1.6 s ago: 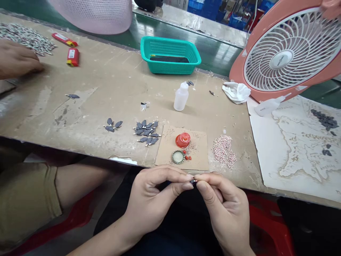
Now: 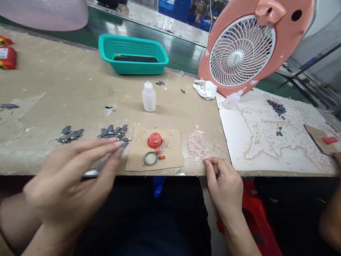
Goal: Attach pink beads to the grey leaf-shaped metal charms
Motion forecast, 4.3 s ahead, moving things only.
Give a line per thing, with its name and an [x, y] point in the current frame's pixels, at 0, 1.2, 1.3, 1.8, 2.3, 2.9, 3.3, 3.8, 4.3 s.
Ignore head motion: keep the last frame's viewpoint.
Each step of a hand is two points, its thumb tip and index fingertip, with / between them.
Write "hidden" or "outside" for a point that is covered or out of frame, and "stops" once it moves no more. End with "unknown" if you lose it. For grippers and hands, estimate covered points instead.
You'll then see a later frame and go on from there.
grey leaf-shaped charm: [109, 151] [109, 151] [109, 151] hidden hidden hidden [96, 149] [98, 149] [108, 160]
tiny pink bead: hidden [167, 187] [160, 186] [162, 154] [159, 147] [157, 145] [157, 145] [157, 145] [171, 152]
left hand: [115, 159]/[115, 141] [159, 187]/[162, 195] [152, 186]/[156, 195] [101, 160]/[108, 153] [100, 154]/[103, 155] [103, 152]/[107, 150] [91, 154]/[95, 152] [92, 155]/[97, 150] [104, 164]/[99, 164]
right hand: [209, 163]/[207, 163] [173, 191]/[167, 186] [167, 189]/[161, 187] [164, 156]/[164, 158] [162, 147]/[162, 148] [162, 145]/[160, 147] [161, 145]/[160, 148] [160, 145]/[159, 148] [174, 153]/[175, 156]

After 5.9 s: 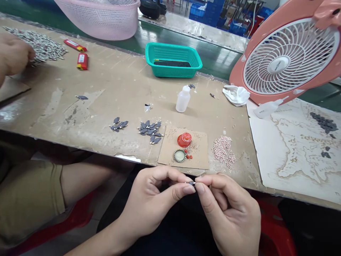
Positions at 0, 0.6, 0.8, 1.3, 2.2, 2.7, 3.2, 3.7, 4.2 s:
grey leaf-shaped charm: [191, 183] [192, 185] [192, 184] [192, 184] [192, 185] [169, 162] [149, 141] [130, 122] [130, 122]
right hand: [198, 185]/[196, 185] [200, 187]/[199, 187] [201, 188]/[200, 188] [201, 184]/[198, 184] [200, 186]/[195, 185] [236, 168]/[234, 168] [235, 166]/[232, 166] [240, 165]/[237, 166] [223, 184]/[219, 181]

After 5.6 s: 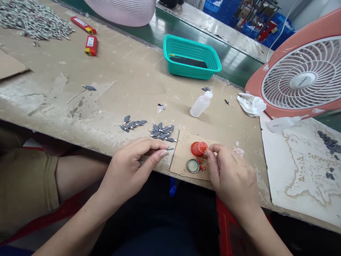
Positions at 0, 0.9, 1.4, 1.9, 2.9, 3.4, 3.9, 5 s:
grey leaf-shaped charm: [169, 149] [178, 160] [211, 190] [211, 192] [211, 191] [211, 189] [209, 194] [212, 192]
tiny pink bead: [206, 151] [209, 151] [218, 186] [214, 191] [212, 191] [209, 189] [205, 193] hidden
left hand: [163, 151]/[168, 149] [174, 160]/[174, 163] [207, 184]/[206, 190] [206, 188]/[210, 195] [209, 188]/[210, 197] [205, 188]/[209, 193] [209, 193]/[213, 194] [200, 194]/[217, 202]
right hand: [209, 153]/[210, 154] [213, 154]/[212, 155] [222, 189]/[218, 188] [220, 194]/[216, 194] [217, 193]/[215, 193] [217, 194]/[216, 188] [214, 195]/[212, 198] [239, 189]/[238, 176]

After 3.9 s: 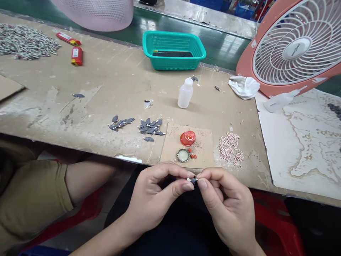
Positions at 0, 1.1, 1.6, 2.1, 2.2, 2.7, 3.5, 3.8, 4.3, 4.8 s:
grey leaf-shaped charm: [149, 139] [149, 139] [149, 139] [149, 139] [149, 139] [149, 139] [149, 139] [148, 140] stops
tiny pink bead: hidden hidden hidden hidden hidden hidden [192, 190] [204, 154] [194, 139] [192, 139]
left hand: [193, 180]/[194, 180] [184, 182]/[196, 187] unknown
right hand: [199, 181]/[197, 185] [223, 172]/[221, 160] [257, 158]/[253, 154] [243, 164]/[241, 168] [244, 166]/[242, 172] [223, 203]/[222, 204] [198, 187]/[195, 192] [208, 154]/[206, 160] [198, 140]/[196, 144] [197, 141]/[195, 141]

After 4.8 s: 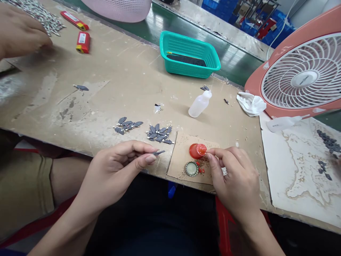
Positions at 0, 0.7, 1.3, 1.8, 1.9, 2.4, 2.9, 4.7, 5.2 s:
grey leaf-shaped charm: [159, 152] [159, 152] [170, 163] [193, 182] [195, 184] [211, 200] [212, 202] [212, 202] hidden
tiny pink bead: [205, 153] [204, 152] [217, 162] [212, 172] [213, 173] [217, 201] [213, 200] hidden hidden
left hand: [155, 157]/[155, 153] [156, 155]/[156, 154] [164, 163]/[164, 163] [186, 179]/[187, 185] [189, 181]/[189, 187] [206, 196]/[204, 201] [205, 200]/[209, 206] [208, 202]/[213, 209] unknown
right hand: [210, 155]/[208, 155] [209, 155]/[207, 155] [221, 164]/[217, 164] [217, 174]/[215, 175] [220, 176]/[216, 176] [220, 202]/[219, 201] [219, 204]/[217, 204] [218, 205]/[214, 198] [252, 181]/[246, 176]

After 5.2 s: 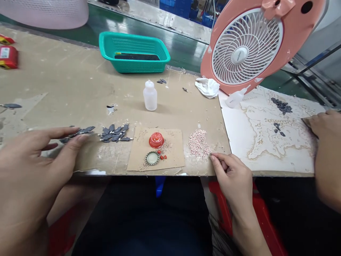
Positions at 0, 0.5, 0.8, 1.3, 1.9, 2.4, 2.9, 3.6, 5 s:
grey leaf-shaped charm: hidden hidden hidden hidden hidden hidden [112, 144] [107, 154] [143, 178]
tiny pink bead: hidden hidden hidden [211, 179] [177, 196] [160, 196] [169, 158] [160, 144] [159, 175]
right hand: [213, 158]/[211, 155] [211, 156]/[210, 158] [210, 155]/[209, 157] [209, 177]/[206, 181] [186, 192]/[181, 185] [162, 194]/[163, 202] [170, 156]/[172, 163] [163, 144]/[163, 148] [164, 172]/[161, 174]

